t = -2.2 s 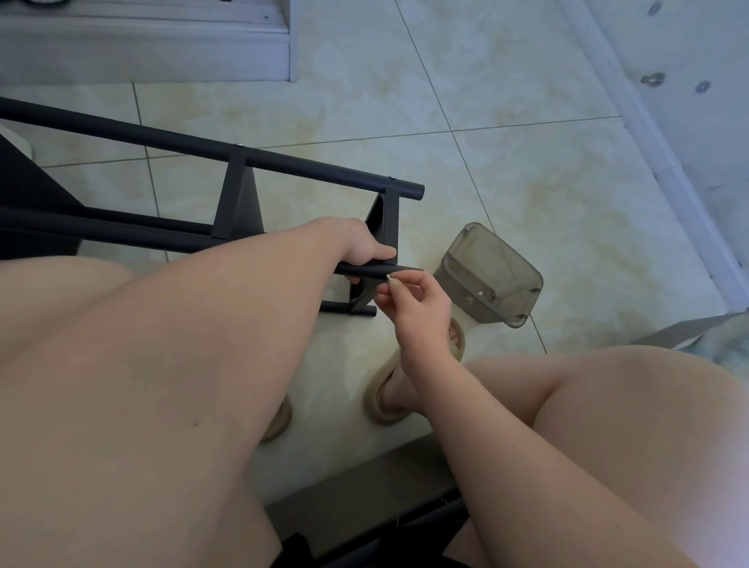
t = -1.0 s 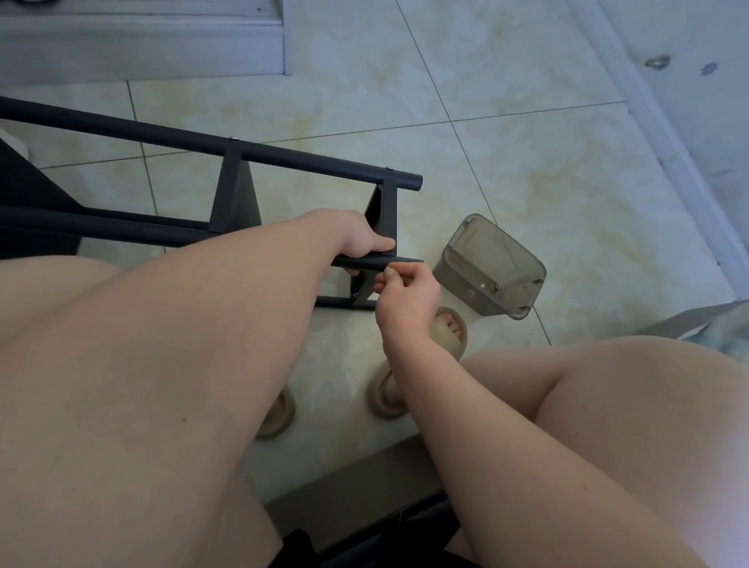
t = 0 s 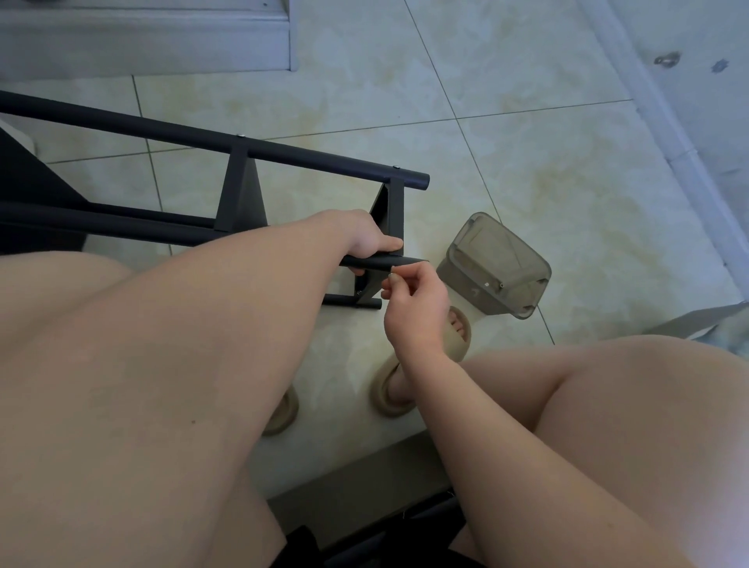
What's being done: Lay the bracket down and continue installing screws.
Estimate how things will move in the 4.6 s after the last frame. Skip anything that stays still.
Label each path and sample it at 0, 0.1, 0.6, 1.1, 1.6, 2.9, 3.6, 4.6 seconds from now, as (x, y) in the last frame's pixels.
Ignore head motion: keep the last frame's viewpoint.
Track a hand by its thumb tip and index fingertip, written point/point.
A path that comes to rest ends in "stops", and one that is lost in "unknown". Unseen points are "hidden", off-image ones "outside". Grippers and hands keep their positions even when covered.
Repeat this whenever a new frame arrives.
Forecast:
silver screw: (391, 271) (394, 274) (394, 276) (393, 272) (391, 270) (392, 270) (391, 271) (396, 234)
left hand: (398, 239)/(370, 261) (398, 240)/(371, 263) (398, 241)/(371, 263) (397, 243)/(369, 267) (397, 244)/(369, 267) (395, 243)/(370, 266) (396, 243)/(370, 267) (367, 223)/(371, 240)
right hand: (401, 280)/(393, 278) (404, 283)/(395, 281) (403, 289)/(396, 285) (401, 280)/(396, 278) (401, 275)/(391, 273) (399, 275)/(394, 277) (398, 275)/(395, 276) (401, 231)/(407, 225)

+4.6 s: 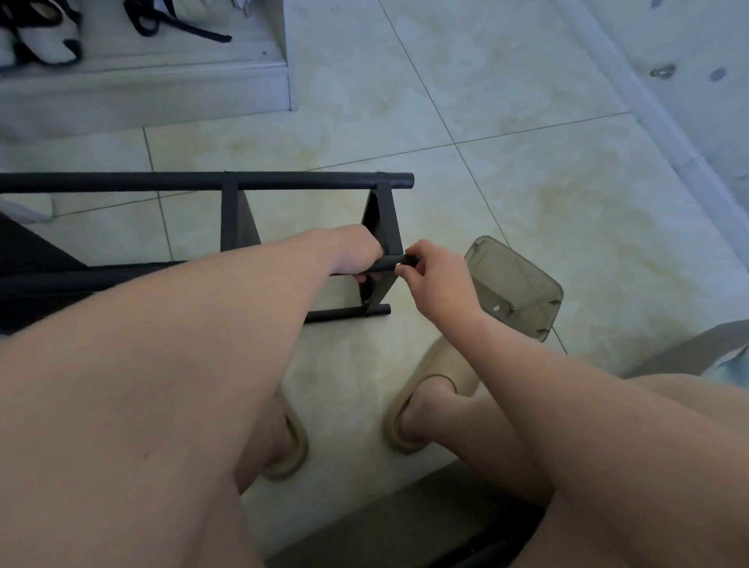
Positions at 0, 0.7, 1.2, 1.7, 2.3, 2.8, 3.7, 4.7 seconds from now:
black metal shelf rack: (238, 223) (216, 191) (289, 253) (289, 253) (289, 253) (289, 253) (289, 253) (217, 194)
silver screw: (398, 267) (385, 238) (385, 238) (385, 238) (385, 238) (385, 238) hidden hidden
left hand: (368, 258)/(373, 274) (393, 212)/(385, 182) (485, 278)/(497, 236) (471, 301)/(471, 292) (459, 306)/(458, 306) (465, 308)/(472, 294) (394, 134)/(439, 189) (336, 202)/(341, 209)
right hand: (402, 264)/(408, 258) (450, 228)/(448, 181) (510, 289)/(512, 248) (500, 301)/(498, 299) (508, 313)/(500, 308) (512, 308)/(508, 304) (439, 174)/(420, 143) (375, 239)/(397, 236)

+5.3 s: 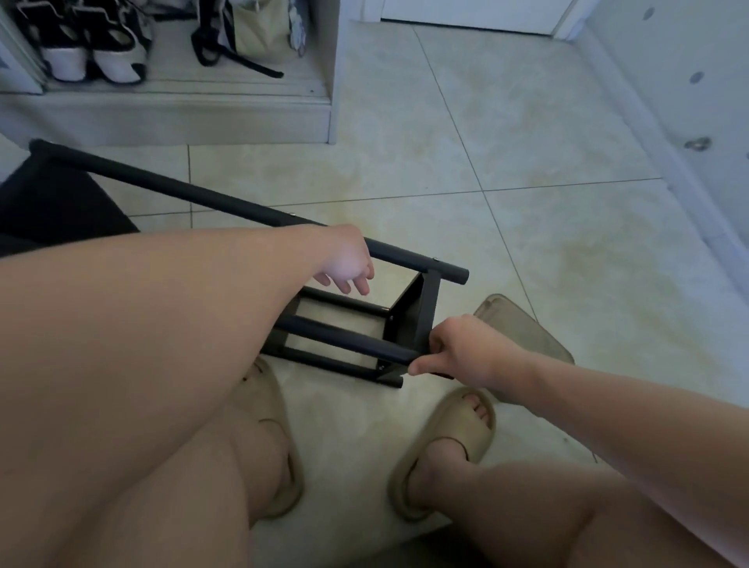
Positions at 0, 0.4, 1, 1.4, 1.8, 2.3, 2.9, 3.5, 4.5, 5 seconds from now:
black metal shelf rack: (275, 218) (279, 215) (294, 235) (292, 242) (293, 242) (291, 247) (282, 256) (281, 262) (275, 260) (273, 257)
left hand: (368, 276)/(369, 281) (385, 288)/(383, 290) (388, 299)/(395, 305) (394, 316)/(401, 318) (405, 319)/(411, 318) (411, 345)/(422, 344) (416, 346)/(420, 357) (415, 348)/(419, 354) (405, 346)/(409, 351) (401, 344)/(408, 350)
right hand: (404, 368)/(445, 362) (413, 368)/(433, 268) (414, 362)/(425, 257) (413, 363)/(422, 259) (412, 361)/(421, 260) (411, 362)/(420, 263) (409, 353)/(420, 271) (406, 364)/(416, 274) (398, 358)/(407, 275) (395, 357)/(420, 258)

